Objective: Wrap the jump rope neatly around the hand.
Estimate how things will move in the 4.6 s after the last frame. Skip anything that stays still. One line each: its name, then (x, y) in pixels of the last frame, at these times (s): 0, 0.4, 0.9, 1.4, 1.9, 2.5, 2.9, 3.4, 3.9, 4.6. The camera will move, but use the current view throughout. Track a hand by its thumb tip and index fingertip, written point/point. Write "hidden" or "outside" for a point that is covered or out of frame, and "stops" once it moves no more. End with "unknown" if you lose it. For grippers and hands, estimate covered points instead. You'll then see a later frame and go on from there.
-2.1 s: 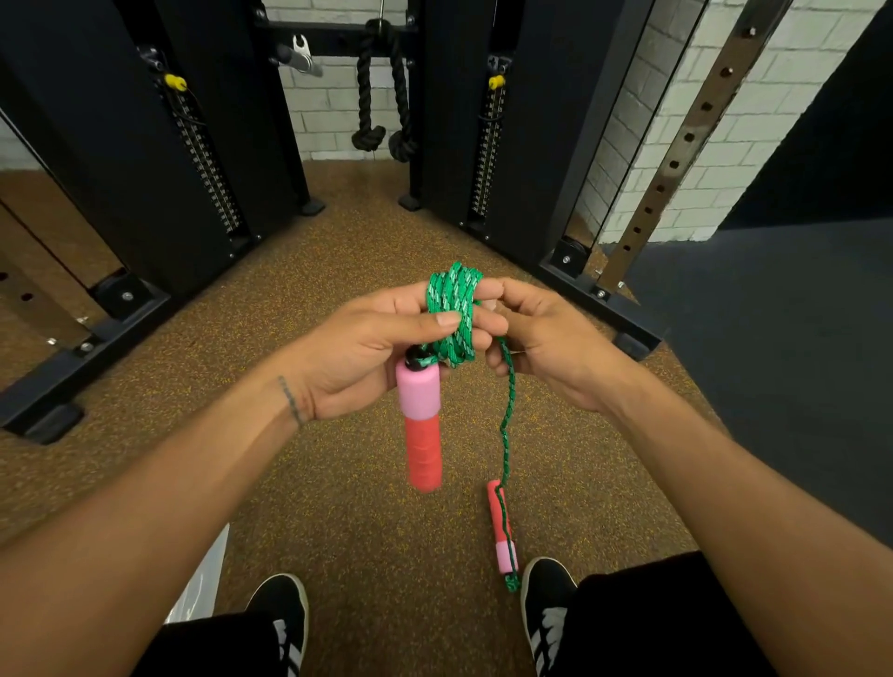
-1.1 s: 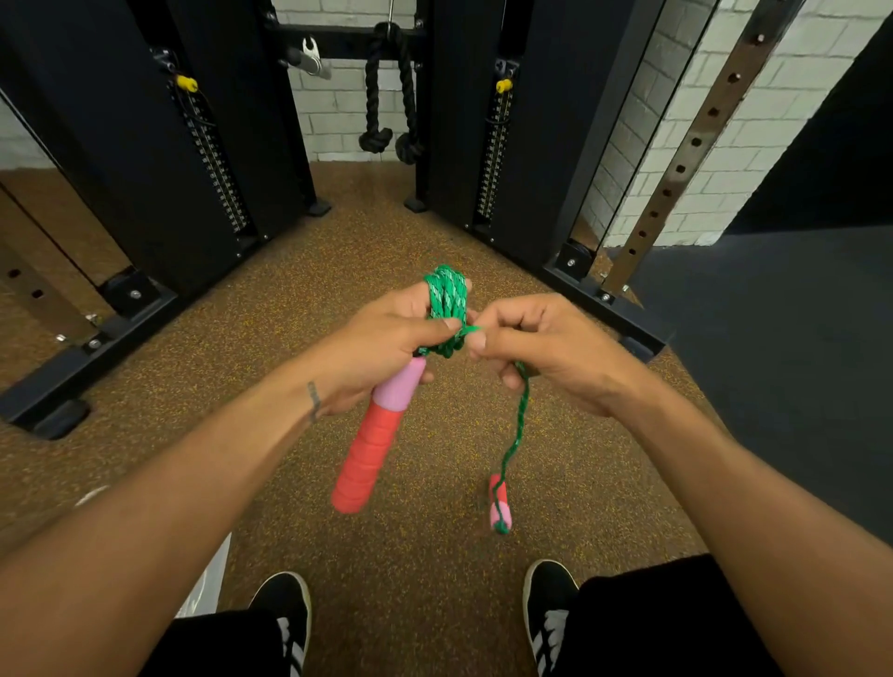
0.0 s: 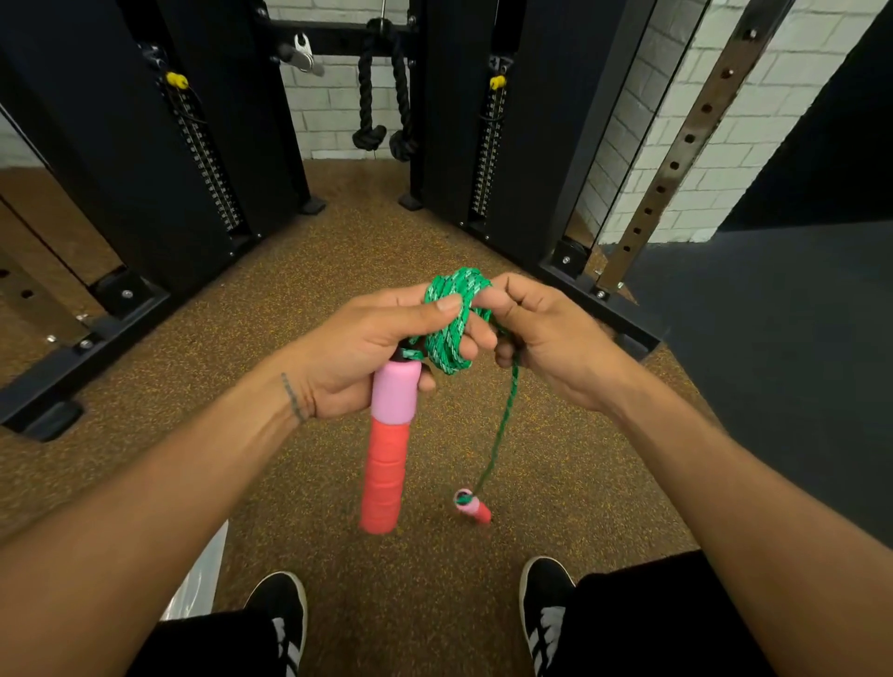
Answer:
green jump rope with red and pink handles: (444, 349) (433, 326) (409, 318) (434, 366) (439, 368) (442, 360) (438, 339) (415, 314) (436, 349) (434, 391)
left hand: (462, 307)/(493, 305) (440, 270)/(479, 262) (422, 264)/(437, 254) (457, 315)/(476, 333) (475, 348)/(494, 341) (468, 328)/(502, 318) (457, 290)/(493, 281) (429, 255)/(451, 254) (459, 314)/(450, 339) (446, 374)/(458, 372)
right hand: (478, 295)/(468, 309) (455, 329)/(435, 333) (434, 360)/(426, 376) (464, 322)/(465, 333) (468, 302)/(474, 310) (492, 277)/(474, 304) (467, 311)/(453, 322) (432, 356)/(419, 372) (450, 342)/(466, 354) (453, 339)/(424, 339)

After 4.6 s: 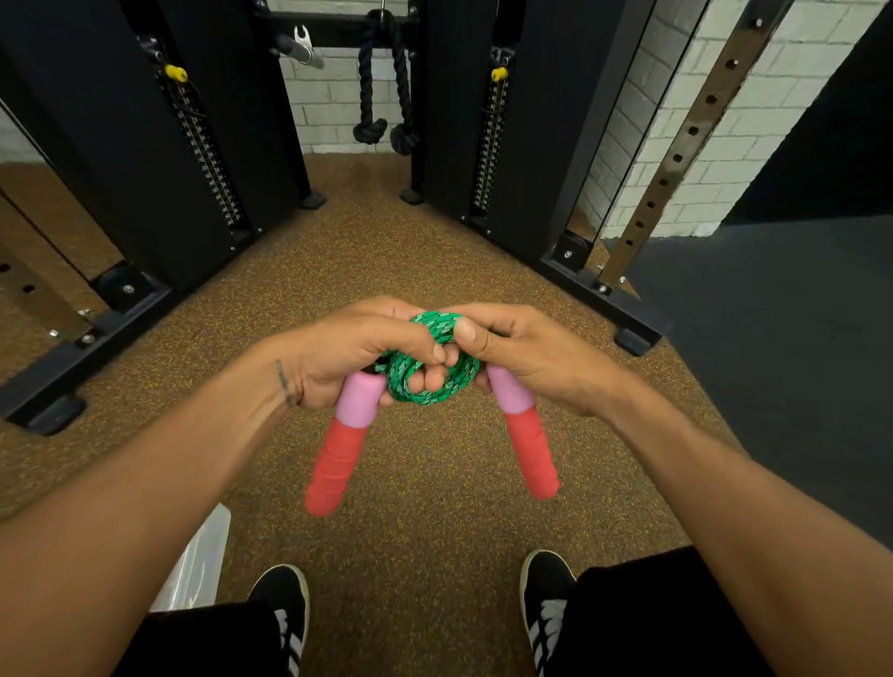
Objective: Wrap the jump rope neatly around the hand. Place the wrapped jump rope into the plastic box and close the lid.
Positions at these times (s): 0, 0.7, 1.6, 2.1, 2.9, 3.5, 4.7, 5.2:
green jump rope with red and pink handles: (434, 384) (449, 365) (458, 363) (458, 363) (449, 354) (262, 390) (125, 541) (168, 550)
left hand: (445, 367)/(457, 365) (459, 327)/(465, 322) (465, 323)/(465, 277) (458, 335)/(469, 291) (449, 331)/(452, 294) (261, 370)/(258, 337) (118, 523)/(118, 510) (160, 540)/(154, 522)
right hand: (452, 332)/(423, 331) (446, 294)/(432, 326) (452, 331)/(442, 332) (458, 332)/(449, 333) (449, 321)/(442, 309) (276, 356)/(267, 352) (141, 516)/(138, 517) (176, 539)/(168, 543)

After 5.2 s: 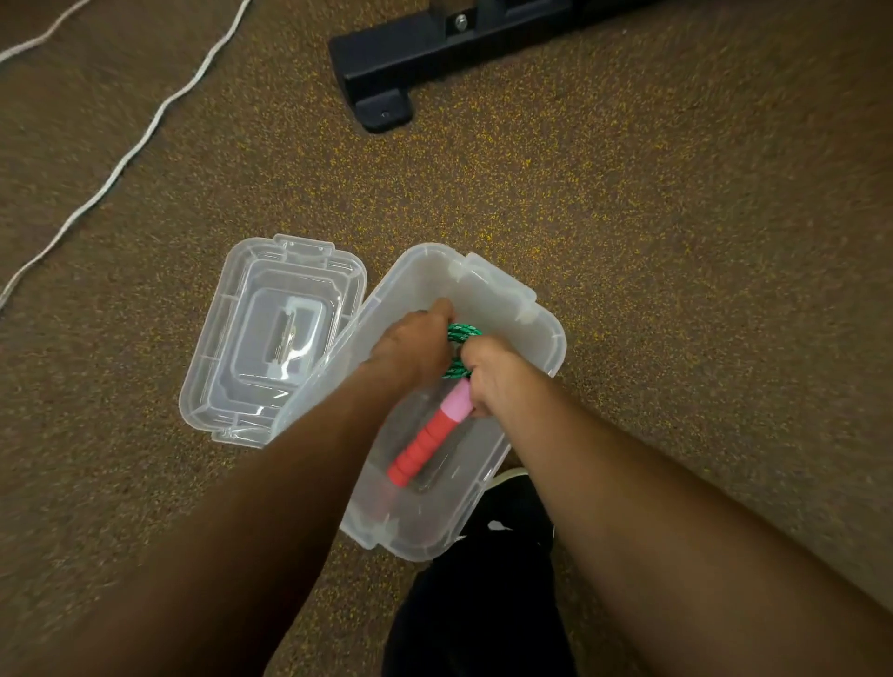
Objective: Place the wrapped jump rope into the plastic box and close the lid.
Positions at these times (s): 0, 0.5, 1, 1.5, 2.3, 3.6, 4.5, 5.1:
green jump rope with red and pink handles: (455, 373) (451, 375) (449, 389) (429, 384) stops
clear plastic box lid: (274, 339) (274, 339) (274, 339) (274, 339) (283, 340) (356, 296) (414, 379) (415, 384)
left hand: (448, 351)/(447, 323) (434, 371)/(438, 320) (434, 366)/(431, 339) (395, 282)/(395, 279) (226, 311)/(209, 286) (407, 202)/(368, 176) (535, 393)/(523, 363) (529, 399)/(520, 346)
right hand: (457, 358)/(455, 361) (453, 340)/(447, 353) (455, 357)/(458, 358) (402, 284)/(392, 284) (342, 286)/(360, 266) (420, 218)/(409, 213) (453, 272)/(444, 246) (461, 264)/(460, 240)

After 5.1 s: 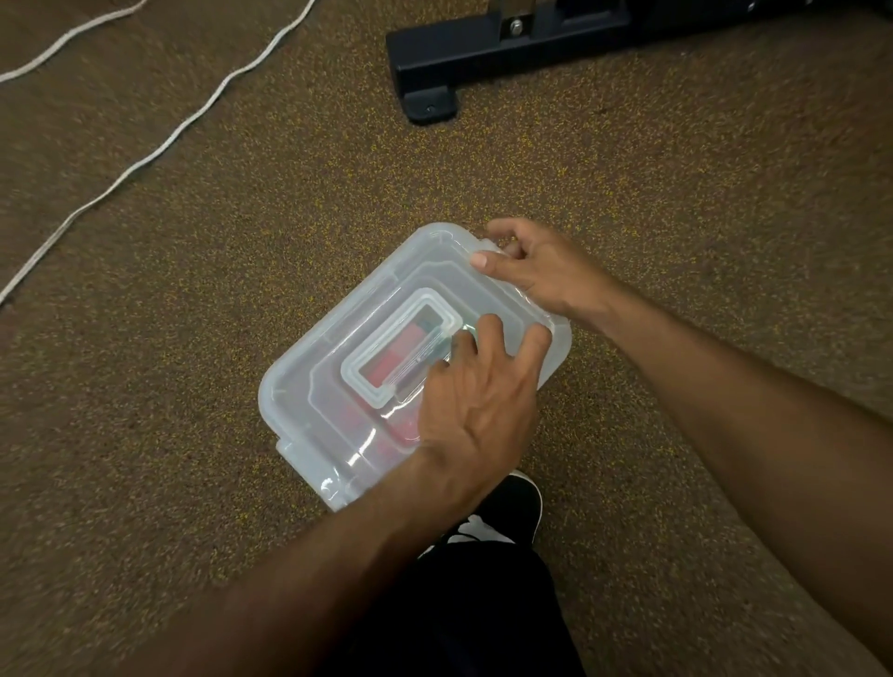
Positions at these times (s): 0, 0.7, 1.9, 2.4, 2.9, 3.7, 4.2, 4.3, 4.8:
clear plastic box lid: (413, 363) (415, 373) (401, 346) (402, 346) (395, 350) (381, 365) (381, 365) (379, 367) (386, 362)
left hand: (523, 393)/(520, 338) (479, 272)/(430, 225) (523, 335)/(456, 239) (532, 355)/(456, 237) (509, 332)/(455, 239) (302, 418)/(306, 424) (302, 410)/(278, 431) (304, 407)/(278, 431) (316, 407)/(273, 424)
right hand: (474, 249)/(478, 228) (482, 251)/(487, 256) (469, 234)/(495, 241) (487, 254)/(497, 239) (482, 258)/(501, 216) (353, 446)/(337, 349) stops

